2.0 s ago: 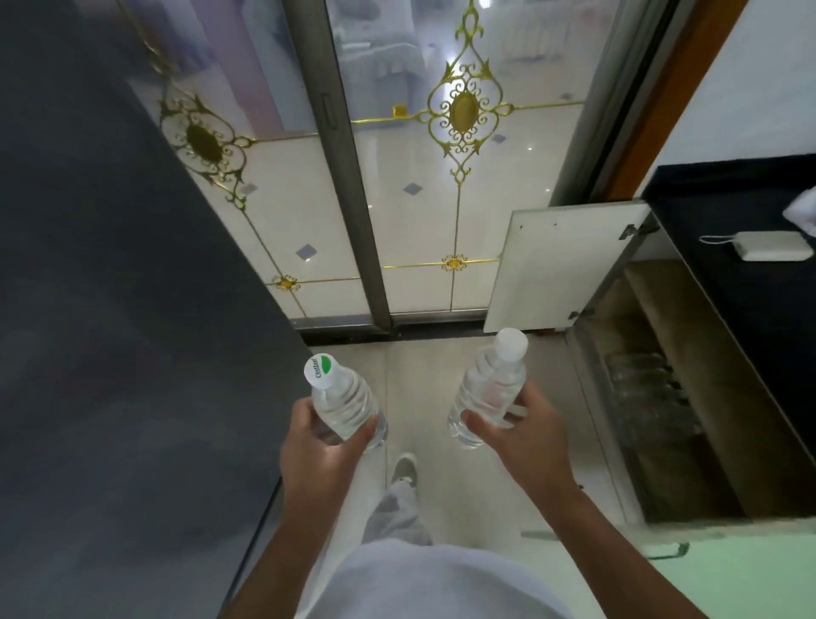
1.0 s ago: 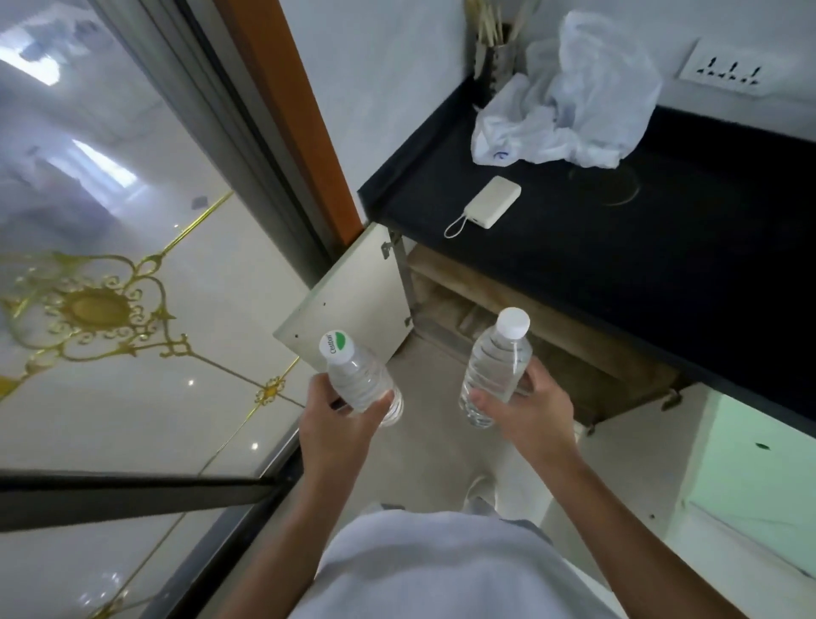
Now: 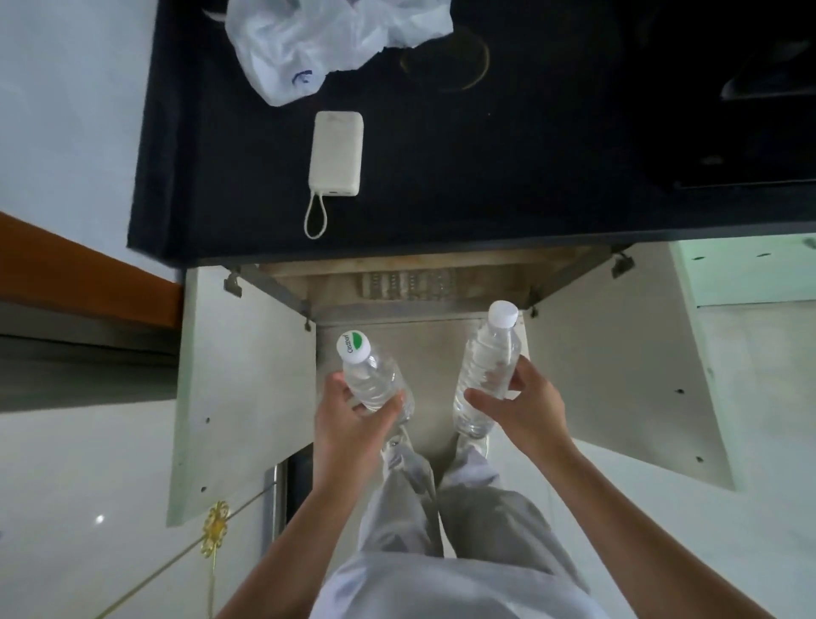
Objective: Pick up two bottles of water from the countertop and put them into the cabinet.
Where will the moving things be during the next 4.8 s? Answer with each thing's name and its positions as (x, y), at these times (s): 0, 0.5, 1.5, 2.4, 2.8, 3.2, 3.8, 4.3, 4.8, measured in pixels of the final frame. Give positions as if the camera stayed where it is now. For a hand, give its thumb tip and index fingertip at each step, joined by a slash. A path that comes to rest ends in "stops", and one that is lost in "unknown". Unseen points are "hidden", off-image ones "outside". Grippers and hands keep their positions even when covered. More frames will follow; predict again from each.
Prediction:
water bottle with green-logo cap: (375, 379) (411, 337) (406, 306) (378, 286) (380, 285) (375, 283) (376, 282) (378, 280) (391, 280)
clear water bottle with white cap: (487, 370) (457, 326) (438, 298) (400, 286) (397, 283) (392, 283) (405, 278) stops
left hand: (402, 399)/(371, 382) (420, 350)/(402, 336) (407, 311)/(402, 300) (386, 272)/(372, 268) (390, 277)/(383, 274) (382, 286)/(374, 278) (390, 286)/(378, 280) (384, 281)/(379, 277) (399, 284)/(392, 272)
right hand: (467, 392)/(492, 368) (445, 334)/(459, 319) (431, 292)/(437, 285) (390, 271)/(406, 271) (393, 274)/(402, 277) (387, 288)/(399, 268) (405, 273)/(415, 250) (400, 282)/(413, 259) (403, 288)/(409, 269)

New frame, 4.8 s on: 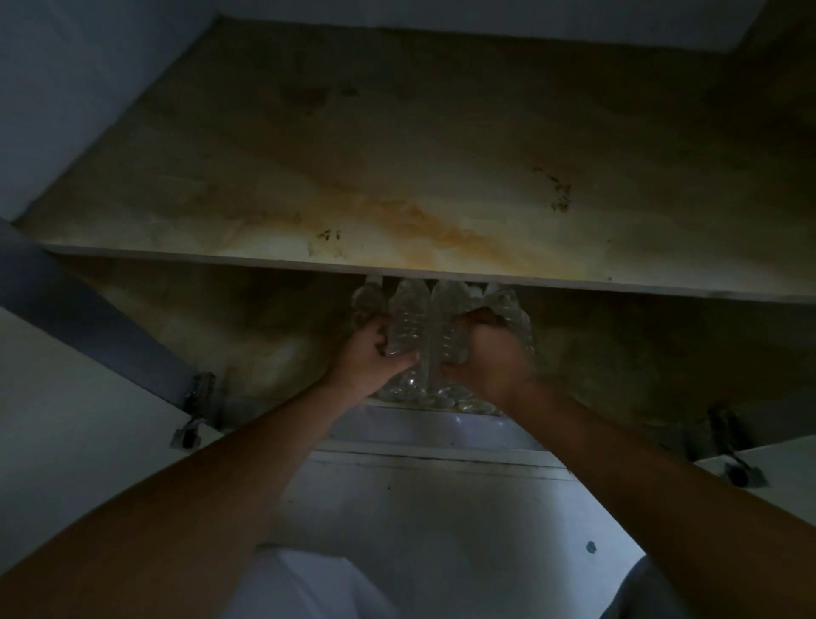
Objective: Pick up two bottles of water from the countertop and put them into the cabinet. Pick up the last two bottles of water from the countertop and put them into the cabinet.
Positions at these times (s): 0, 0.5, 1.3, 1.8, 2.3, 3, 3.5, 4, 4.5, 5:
water bottle with green-logo cap: (407, 334) (415, 338) (447, 342) (447, 342) (447, 342) hidden hidden hidden hidden hidden
clear water bottle with white cap: (450, 334) (457, 339) (492, 345) (492, 345) (492, 345) hidden hidden hidden hidden hidden
left hand: (420, 361)/(407, 333) (430, 376)/(410, 341) (381, 366)/(369, 353) (374, 369)/(363, 358) (445, 470)/(404, 439) unknown
right hand: (429, 370)/(445, 333) (458, 379)/(457, 328) (462, 384)/(469, 331) (476, 387)/(483, 338) (702, 485)/(688, 421) unknown

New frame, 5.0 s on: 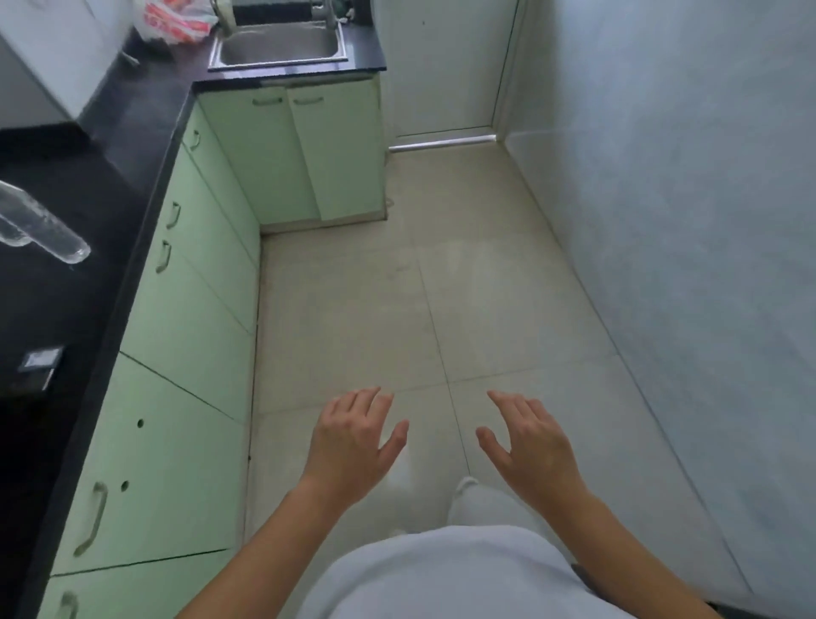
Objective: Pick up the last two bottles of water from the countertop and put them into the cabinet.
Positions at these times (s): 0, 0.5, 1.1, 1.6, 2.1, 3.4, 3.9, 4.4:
clear water bottle with white cap: (41, 226) (41, 226) (41, 226) (41, 226) (41, 226) (21, 217) (32, 231) (191, 247)
clear water bottle with white cap: (9, 232) (9, 232) (9, 232) (9, 232) (9, 232) outside (5, 213) (148, 219)
left hand: (397, 422)/(381, 402) (357, 293)/(339, 292) (260, 233)/(246, 238) (232, 178)/(217, 192) (144, 202)/(133, 228) (41, 201)/(10, 210) (53, 209)/(25, 223) (190, 220)/(192, 237)
right hand: (483, 428)/(493, 401) (410, 269)/(412, 256) (313, 205)/(312, 194) (273, 163)/(276, 157) (164, 167)/(144, 160) outside (15, 191)/outside (157, 191)/(131, 192)

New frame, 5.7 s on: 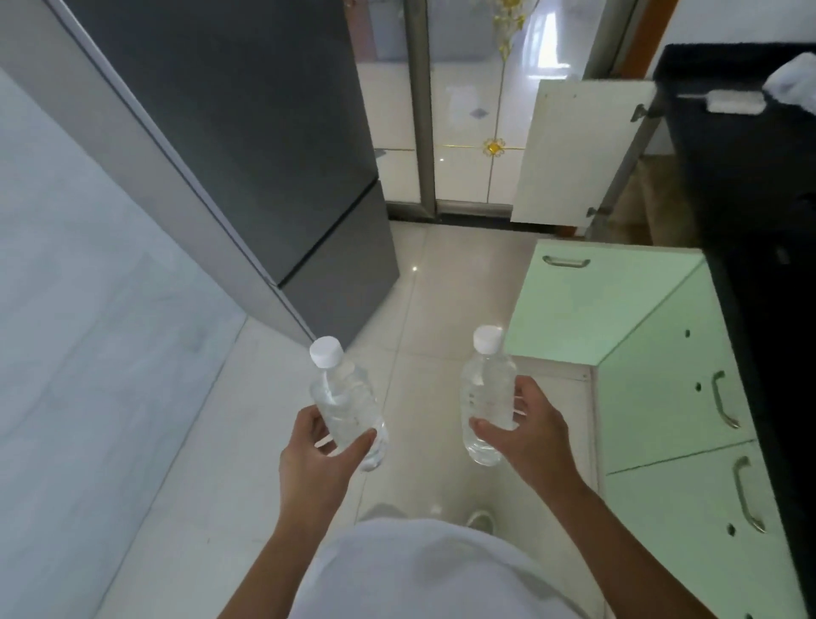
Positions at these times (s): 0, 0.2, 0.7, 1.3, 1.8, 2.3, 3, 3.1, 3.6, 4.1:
clear water bottle with white cap: (348, 406) (333, 345) (373, 176) (412, 73) (477, 33) (577, 44) (610, 104) (612, 118) (608, 211) (610, 212)
clear water bottle with white cap: (488, 397) (446, 319) (460, 197) (473, 92) (520, 53) (589, 102) (617, 128) (614, 145) (611, 232) (616, 232)
left hand: (372, 438)/(343, 415) (360, 386)/(331, 369) (393, 230)/(375, 218) (419, 131)/(405, 121) (475, 89)/(469, 79) (554, 100)/(559, 91) (579, 146)/(591, 138) (583, 159)/(596, 151) (593, 239)/(609, 233) (597, 239)/(611, 233)
right hand: (471, 427)/(496, 398) (439, 358)/(461, 329) (456, 243)/(479, 228) (463, 135)/(482, 124) (508, 100)/(525, 95) (569, 139)/(586, 155) (598, 154)/(608, 171) (596, 169)/(605, 184) (603, 243)/(612, 255) (609, 244)/(621, 251)

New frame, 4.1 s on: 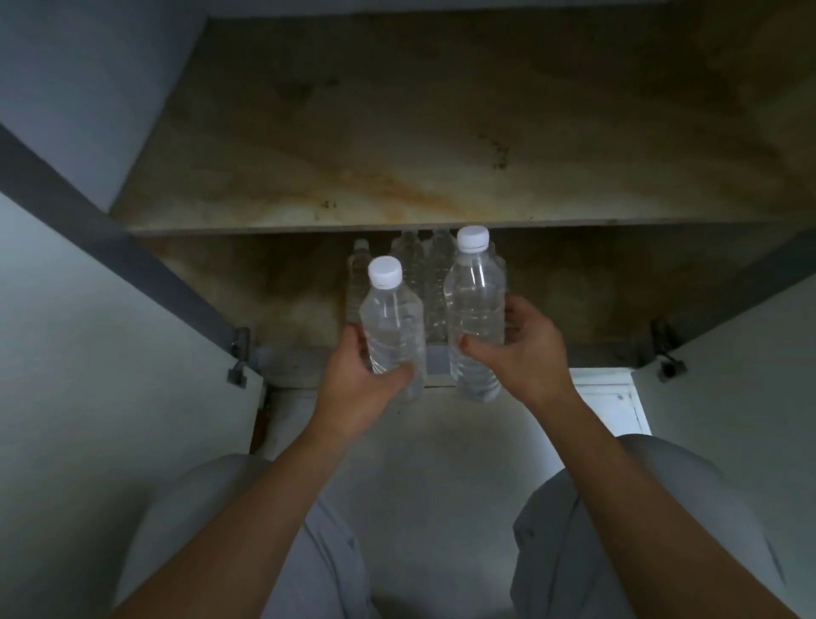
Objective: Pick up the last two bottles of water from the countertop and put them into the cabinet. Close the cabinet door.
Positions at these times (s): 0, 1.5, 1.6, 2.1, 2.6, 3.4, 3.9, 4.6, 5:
clear water bottle with white cap: (393, 329) (378, 288) (378, 286) (379, 286) (381, 283) (371, 282) stops
clear water bottle with white cap: (476, 315) (525, 290) (526, 290) (522, 295) (523, 294) (533, 293) (533, 293) hidden hidden
left hand: (417, 372)/(385, 331) (376, 290)/(372, 298) (379, 298)/(372, 296) (381, 300)/(360, 294) (381, 294)/(366, 291) (375, 318)/(371, 300) (374, 330)/(363, 336) unknown
right hand: (457, 340)/(480, 309) (519, 281)/(529, 285) (518, 282)/(532, 287) (512, 315)/(527, 302) (517, 317)/(531, 306) (516, 326)/(534, 311) (527, 341)/(543, 332) unknown

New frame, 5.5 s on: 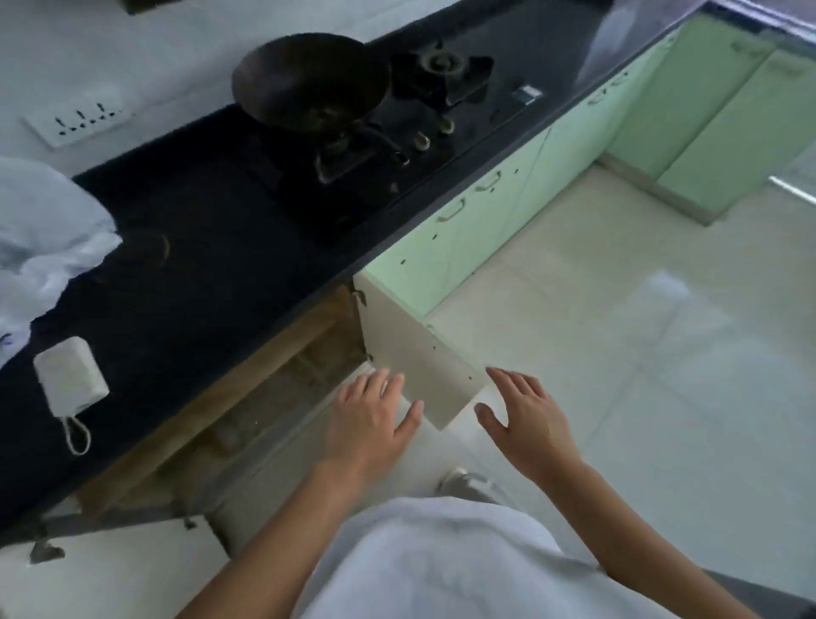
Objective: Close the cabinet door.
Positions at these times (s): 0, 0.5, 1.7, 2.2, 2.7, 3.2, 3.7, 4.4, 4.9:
light green cabinet door with metal handle: (414, 351) (414, 351) (384, 354) (390, 358) (368, 362) (342, 353) (315, 347) stops
left hand: (413, 402)/(393, 390) (483, 345)/(455, 341) (486, 357)/(457, 342) (477, 366)/(448, 354) (379, 426)/(365, 416) (279, 419)/(269, 423) (233, 387)/(224, 396) (256, 414)/(244, 412) (325, 452)/(302, 459)
right hand: (479, 404)/(491, 369) (536, 337)/(541, 312) (473, 342)/(464, 343) (456, 354)/(453, 353) (391, 394)/(391, 393) (313, 393)/(316, 390) (277, 372)/(284, 374) (288, 363)/(289, 362) (396, 392)/(387, 367)

